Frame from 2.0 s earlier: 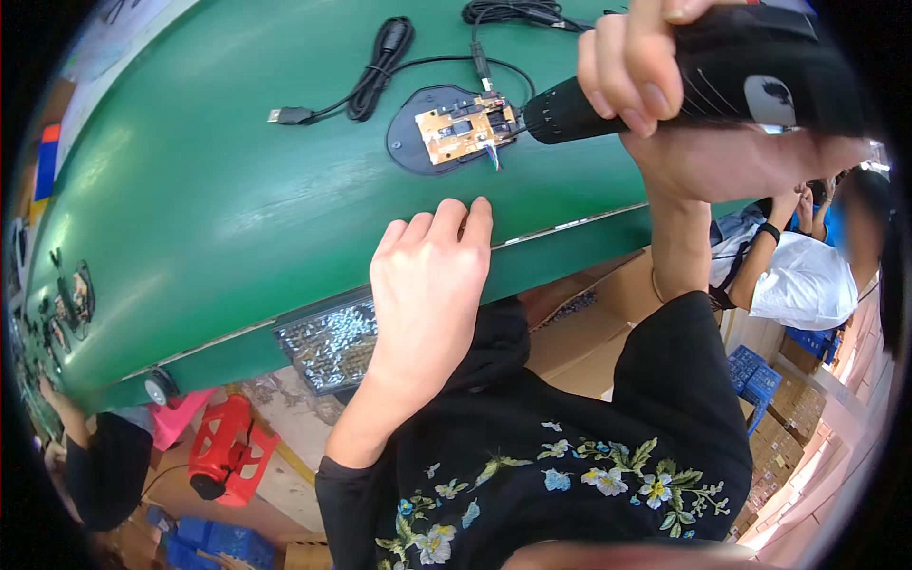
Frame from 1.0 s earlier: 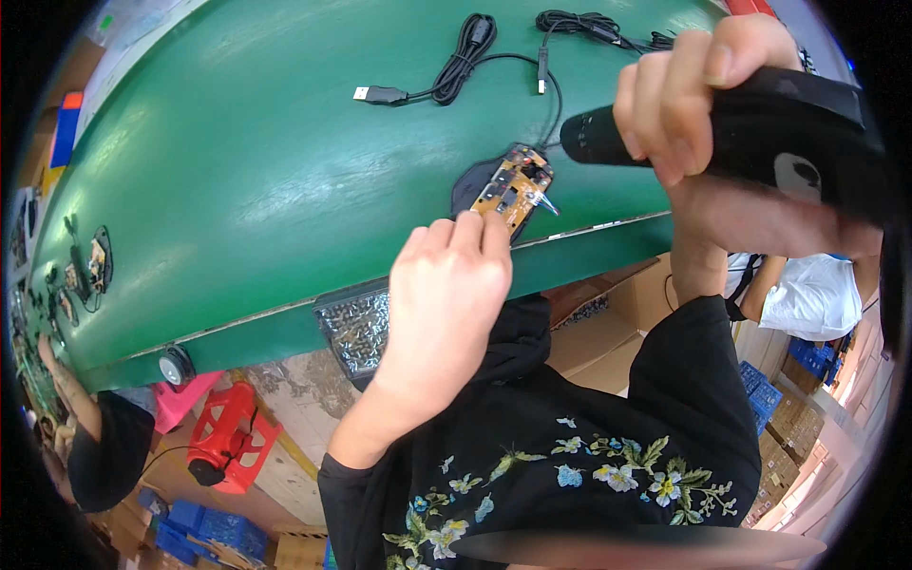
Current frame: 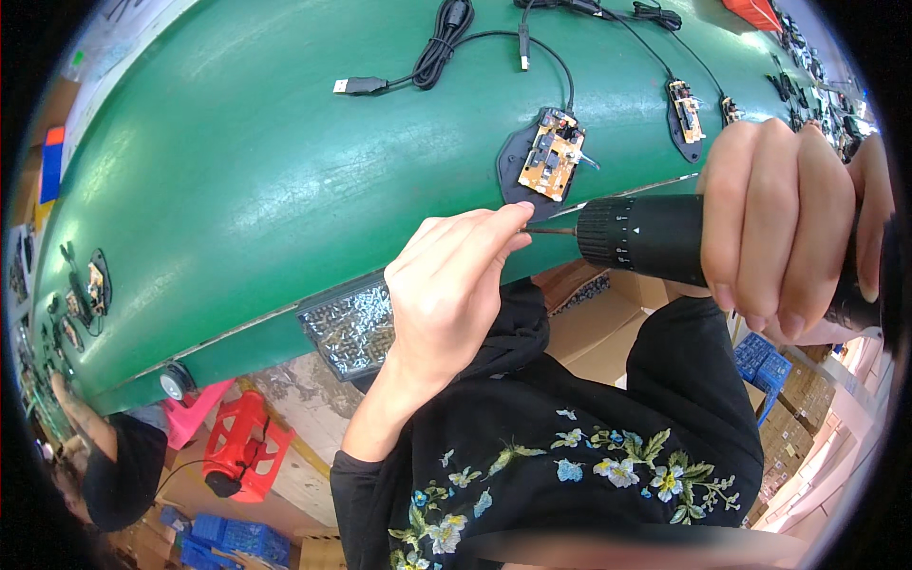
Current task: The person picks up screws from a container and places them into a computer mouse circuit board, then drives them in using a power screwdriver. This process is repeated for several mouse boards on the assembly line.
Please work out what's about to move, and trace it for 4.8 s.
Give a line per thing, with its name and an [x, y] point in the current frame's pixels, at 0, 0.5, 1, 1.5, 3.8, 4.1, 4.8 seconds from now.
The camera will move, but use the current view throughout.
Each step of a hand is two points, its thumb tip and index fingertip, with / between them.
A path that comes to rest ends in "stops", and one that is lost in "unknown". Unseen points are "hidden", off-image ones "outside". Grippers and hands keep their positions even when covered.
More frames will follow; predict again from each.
black power screwdriver: [727, 239] [728, 249] [734, 246] [734, 113] [463, 546] [600, 405] [379, 340]
wired mouse base with circuit board: [543, 162] [543, 162] [558, 159] [546, 160] [418, 162] stops
left hand: [512, 238]/[522, 205] [519, 238]/[539, 212] [539, 232]/[562, 203] [500, 235]/[540, 188] [375, 291]/[366, 280] [360, 292]/[352, 283] [330, 287]/[309, 284]
right hand: [807, 335]/[864, 297] [837, 338]/[851, 323] [825, 318]/[804, 270] [877, 275]/[774, 73] outside [713, 534]/[687, 554] [473, 503]/[595, 527]

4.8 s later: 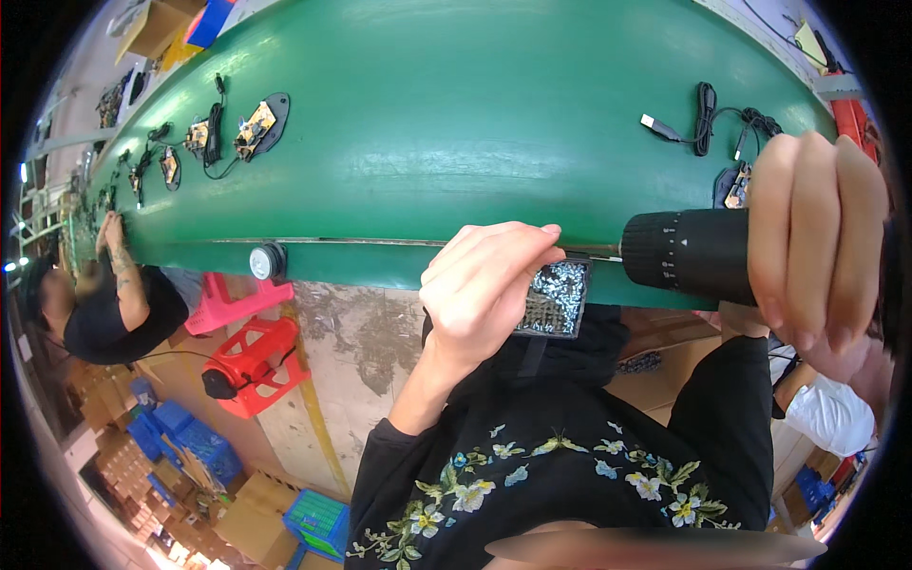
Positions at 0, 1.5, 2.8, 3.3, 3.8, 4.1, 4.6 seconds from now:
black power screwdriver: [755, 254] [769, 133] [710, 47] [687, 40] [740, 225] [719, 223] [692, 137]
wired mouse base with circuit board: [259, 127] [259, 127] [543, 167] [552, 167] stops
left hand: [539, 241]/[546, 227] [455, 146]/[427, 110] [549, 303]/[552, 282] [551, 252]/[554, 238] [547, 235]/[554, 216] [548, 239]/[556, 220] [542, 258]/[537, 232]

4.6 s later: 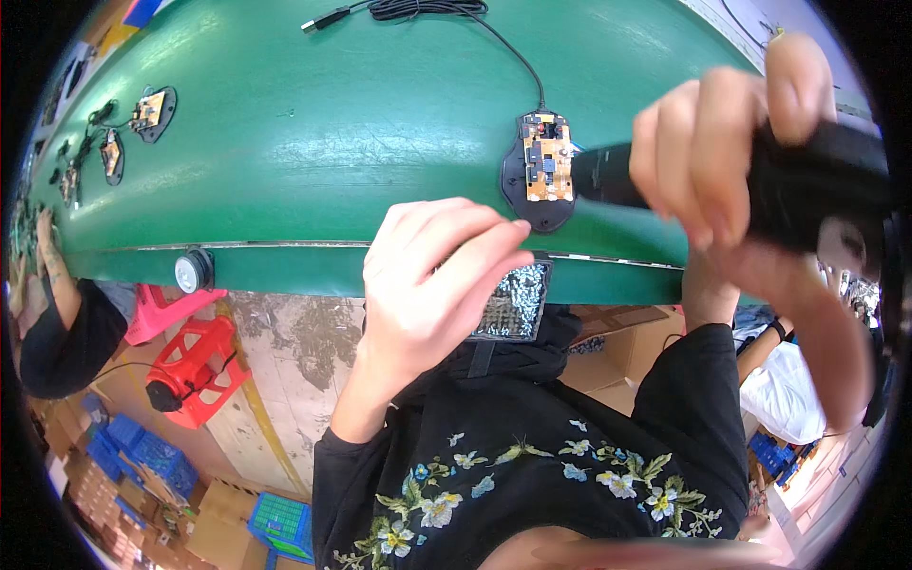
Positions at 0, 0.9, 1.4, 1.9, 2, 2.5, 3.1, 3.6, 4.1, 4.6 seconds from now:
black power screwdriver: [734, 185] [729, 72] [699, 132] [757, 179] [773, 209] [760, 229] [748, 252] [752, 261] [770, 258] [808, 257]
wired mouse base with circuit board: [152, 111] [152, 111] [152, 111] [152, 111] [152, 111] [152, 111] [152, 111] [152, 111] [152, 111] [199, 84]
left hand: [525, 258]/[527, 233] [510, 268]/[503, 249] [513, 236]/[506, 229] [510, 247]/[520, 227] [523, 250]/[537, 226] [529, 255]/[530, 238] [524, 250]/[520, 236] [526, 253]/[521, 239] [478, 236]/[501, 201] [197, 100]/[200, 86]
right hand: [835, 289]/[826, 138] [819, 76]/outside [688, 163]/[600, 87] [883, 271]/[819, 73] unknown

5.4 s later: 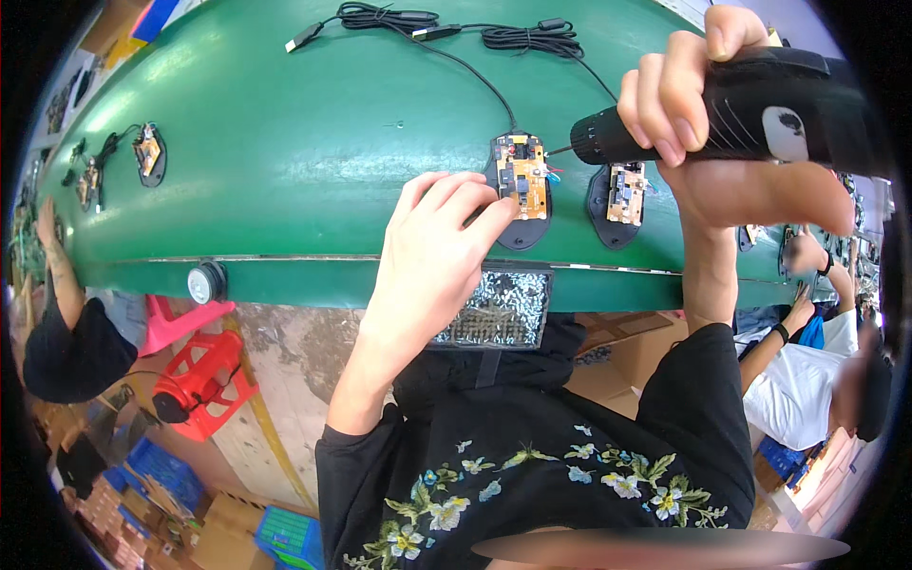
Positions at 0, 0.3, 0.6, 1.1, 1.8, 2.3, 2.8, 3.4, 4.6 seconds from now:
black power screwdriver: [727, 114] [710, 89] [738, 108] [738, 217] [751, 229] [754, 209] [732, 120] [770, 176] [740, 305]
wired mouse base with circuit board: [520, 185] [521, 185] [532, 184] [615, 192] stops
left hand: [475, 227]/[506, 204] [501, 227]/[523, 205] [512, 230]/[521, 205] [530, 232]/[538, 210] [533, 236]/[540, 216] [531, 270]/[530, 228] [509, 312]/[508, 297] [508, 318]/[509, 305] [524, 280]/[529, 266]
right hand: [824, 156]/[714, 29] [831, 209]/[694, 35] [820, 152]/[716, 29] [812, 275]/[840, 190] [821, 285]/[852, 193] [840, 330]/[825, 198] [838, 153]/[727, 47] [859, 252]/[851, 128] [860, 354]/[863, 337]

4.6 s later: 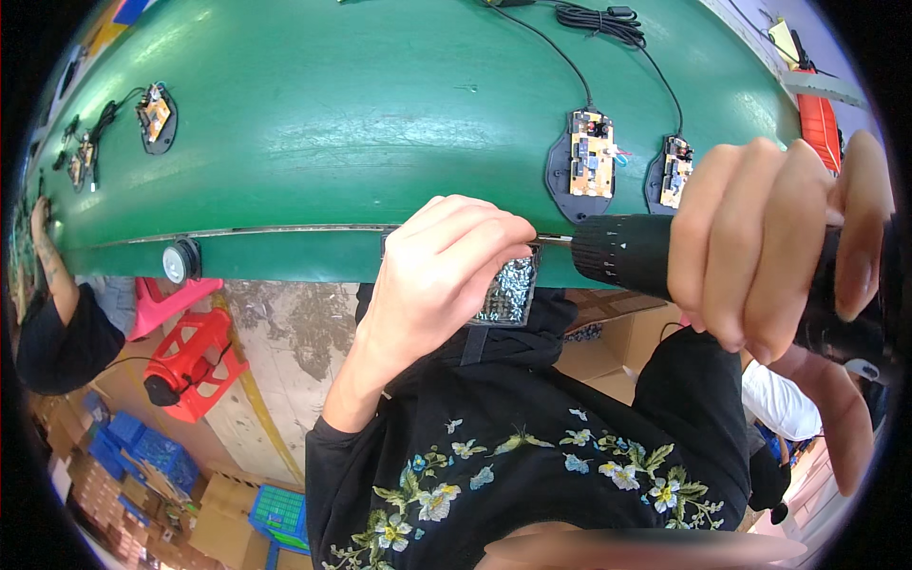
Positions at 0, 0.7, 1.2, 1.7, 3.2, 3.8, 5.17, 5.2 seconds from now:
black power screwdriver: [734, 268] [782, 282] [791, 193] [760, 71] [770, 217] [774, 154] [768, 269] [768, 269]
wired mouse base with circuit board: [157, 117] [156, 115] [488, 117] [513, 138] [595, 167] stops
left hand: [518, 250]/[524, 235] [163, 132]/[160, 107] [447, 196]/[493, 149] [476, 233]/[529, 188] [542, 222]/[556, 200] [527, 265]/[534, 231] [539, 243]/[532, 224] [540, 244]/[534, 225]
right hand: [852, 323]/[855, 298] [842, 338]/[852, 349] [862, 268]/[866, 263] unknown

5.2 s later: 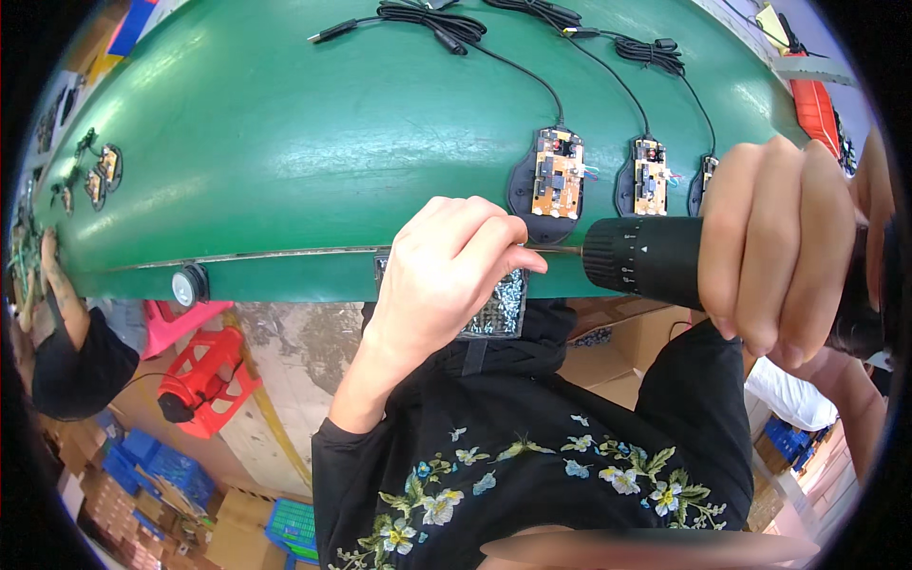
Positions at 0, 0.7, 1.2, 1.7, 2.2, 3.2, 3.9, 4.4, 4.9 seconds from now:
black power screwdriver: [734, 271] [692, 269] [750, 241] [782, 214] [774, 198] [682, 71] [735, 287] [688, 282] [692, 275]
wired mouse base with circuit board: [110, 167] [110, 167] [119, 180] [247, 115] [492, 174] [501, 175] stops
wired mouse base with circuit board: [94, 187] [94, 187] [97, 197] [190, 110] [401, 121] [383, 177] stops
left hand: [523, 257]/[513, 240] [519, 259]/[505, 221] [118, 163]/[95, 162] [253, 127]/[222, 84] [489, 218]/[472, 131] [459, 316]/[458, 291] [506, 259]/[500, 242] [501, 266]/[513, 250] [506, 275]/[513, 252]
right hand: [778, 338]/[786, 350] [821, 254]/[801, 272] [864, 287]/[860, 228] [856, 272]/[884, 285] unknown

